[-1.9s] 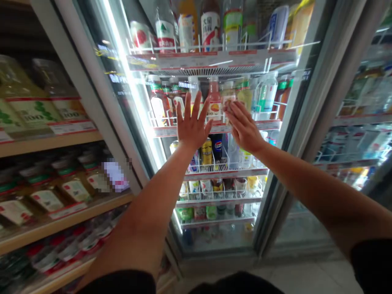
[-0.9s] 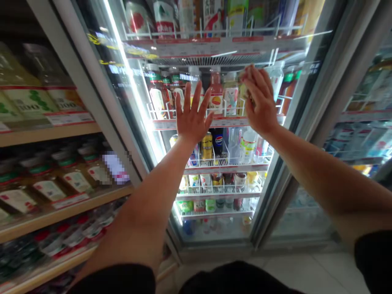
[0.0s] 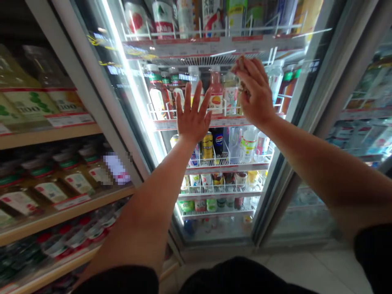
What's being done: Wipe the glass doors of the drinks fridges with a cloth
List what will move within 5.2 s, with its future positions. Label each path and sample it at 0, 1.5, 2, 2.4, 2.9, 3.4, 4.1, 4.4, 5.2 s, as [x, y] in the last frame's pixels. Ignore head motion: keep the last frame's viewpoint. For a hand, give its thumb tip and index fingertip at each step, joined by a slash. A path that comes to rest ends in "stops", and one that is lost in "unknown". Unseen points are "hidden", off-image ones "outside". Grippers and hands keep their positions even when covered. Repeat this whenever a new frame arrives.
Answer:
pink and white patterned cloth: [241, 72] [218, 123] [216, 105] [215, 132] [207, 120] [205, 121] [211, 143] [202, 117] [201, 111]
left hand: [212, 111]/[211, 90] [212, 111]/[211, 89] [218, 128]/[224, 111] [208, 136]/[222, 129] [216, 135]/[225, 122] [202, 128]/[210, 114] [215, 150]/[219, 138] [215, 137]/[213, 118] [213, 136]/[212, 116]
right hand: [238, 96]/[230, 76] [227, 132]/[213, 122] [220, 124]/[217, 91] [245, 127]/[242, 108] stops

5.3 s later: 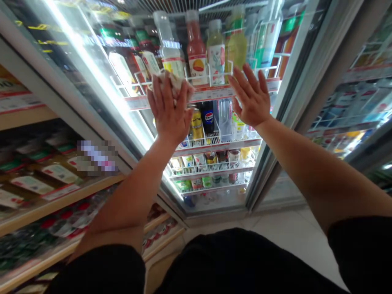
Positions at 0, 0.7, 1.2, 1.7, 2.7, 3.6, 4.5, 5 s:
pink and white patterned cloth: [175, 85] [191, 113] [182, 83] [170, 70] [178, 97] [191, 106] [182, 95] [184, 115]
left hand: [195, 115]/[190, 90] [198, 130]/[198, 112] [194, 110]/[194, 89] [192, 108]/[186, 78] [190, 118]/[188, 95] [190, 117]/[198, 105] [184, 110]/[190, 94] [183, 123]/[185, 110]

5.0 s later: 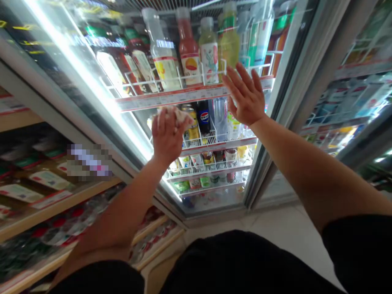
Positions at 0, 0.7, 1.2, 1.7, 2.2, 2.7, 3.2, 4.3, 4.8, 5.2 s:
pink and white patterned cloth: [178, 117] [143, 85] [208, 101] [219, 105] [219, 117] [227, 92] [226, 62] [226, 45] [226, 60] [214, 69]
left hand: [177, 125]/[180, 111] [161, 111]/[157, 91] [203, 112]/[211, 92] [198, 114]/[192, 88] [184, 110]/[164, 85] [182, 110]/[163, 85] [182, 110]/[164, 85] [185, 110]/[168, 85] stops
right hand: [230, 98]/[219, 78] [229, 98]/[219, 78] [224, 109]/[219, 82] [224, 111]/[216, 91] [226, 126]/[209, 124] [231, 107]/[214, 95] [226, 91]/[213, 71] [226, 75]/[211, 54] [231, 83]/[213, 64] [221, 90]/[200, 72]

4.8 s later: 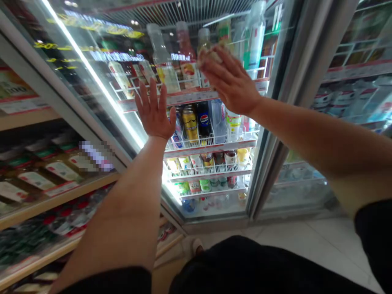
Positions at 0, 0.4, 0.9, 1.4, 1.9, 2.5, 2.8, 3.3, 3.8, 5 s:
pink and white patterned cloth: [212, 60] [201, 70] [190, 84] [177, 86] [176, 71] [179, 95] [179, 95] [187, 98] [191, 93] [174, 80]
left hand: [176, 109]/[163, 87] [177, 109]/[164, 87] [177, 108]/[165, 87] [177, 109]/[164, 88] [177, 109]/[163, 87] [180, 114]/[171, 95] [180, 113]/[170, 95] [195, 112]/[187, 102] [199, 110]/[201, 91] [185, 104]/[178, 78]
right hand: [219, 82]/[201, 65] [210, 89]/[189, 73] [202, 99]/[182, 90] [190, 105]/[164, 93] [189, 92]/[167, 73] [215, 70]/[201, 33] [226, 64]/[224, 27] [230, 62]/[224, 31] stops

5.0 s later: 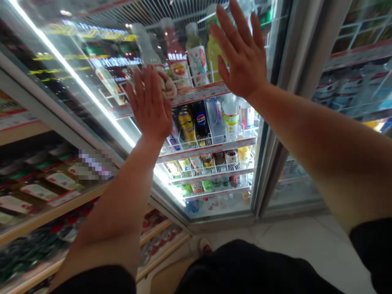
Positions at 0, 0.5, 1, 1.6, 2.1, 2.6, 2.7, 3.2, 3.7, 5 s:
pink and white patterned cloth: [159, 82] [149, 84] [173, 106] [179, 121] [160, 97] [160, 102] [171, 113] [184, 123] [176, 121] [203, 97]
left hand: [175, 107]/[164, 80] [169, 108]/[155, 81] [180, 121]/[178, 102] [178, 131]/[181, 115] [172, 119]/[169, 102] [170, 120]/[172, 103] [176, 127]/[182, 113] [180, 131]/[189, 120] [175, 131]/[183, 118] [152, 144]/[140, 127]
right hand: [221, 56]/[211, 24] [223, 54]/[210, 24] [223, 55]/[211, 24] [223, 55]/[211, 24] [222, 52]/[211, 24] [223, 59]/[209, 28] [223, 61]/[208, 29] [223, 62]/[209, 26] [224, 64]/[210, 32] [209, 112]/[195, 93]

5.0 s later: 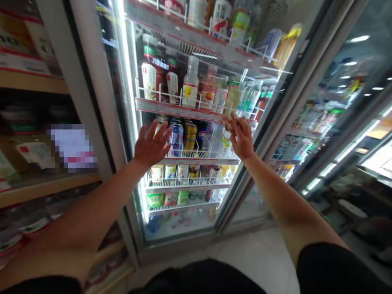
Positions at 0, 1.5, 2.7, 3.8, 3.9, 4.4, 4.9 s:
pink and white patterned cloth: [232, 124] [220, 144] [204, 150] [216, 148] [211, 160] [195, 163] [199, 164]
left hand: [172, 144]/[172, 128] [172, 159]/[170, 145] [170, 158]/[168, 145] stops
right hand: [231, 134]/[228, 120] [217, 152]/[214, 142] [204, 159]/[197, 151] [217, 157]/[213, 148] [212, 163]/[206, 157] [196, 166]/[188, 160] [199, 169]/[192, 163]

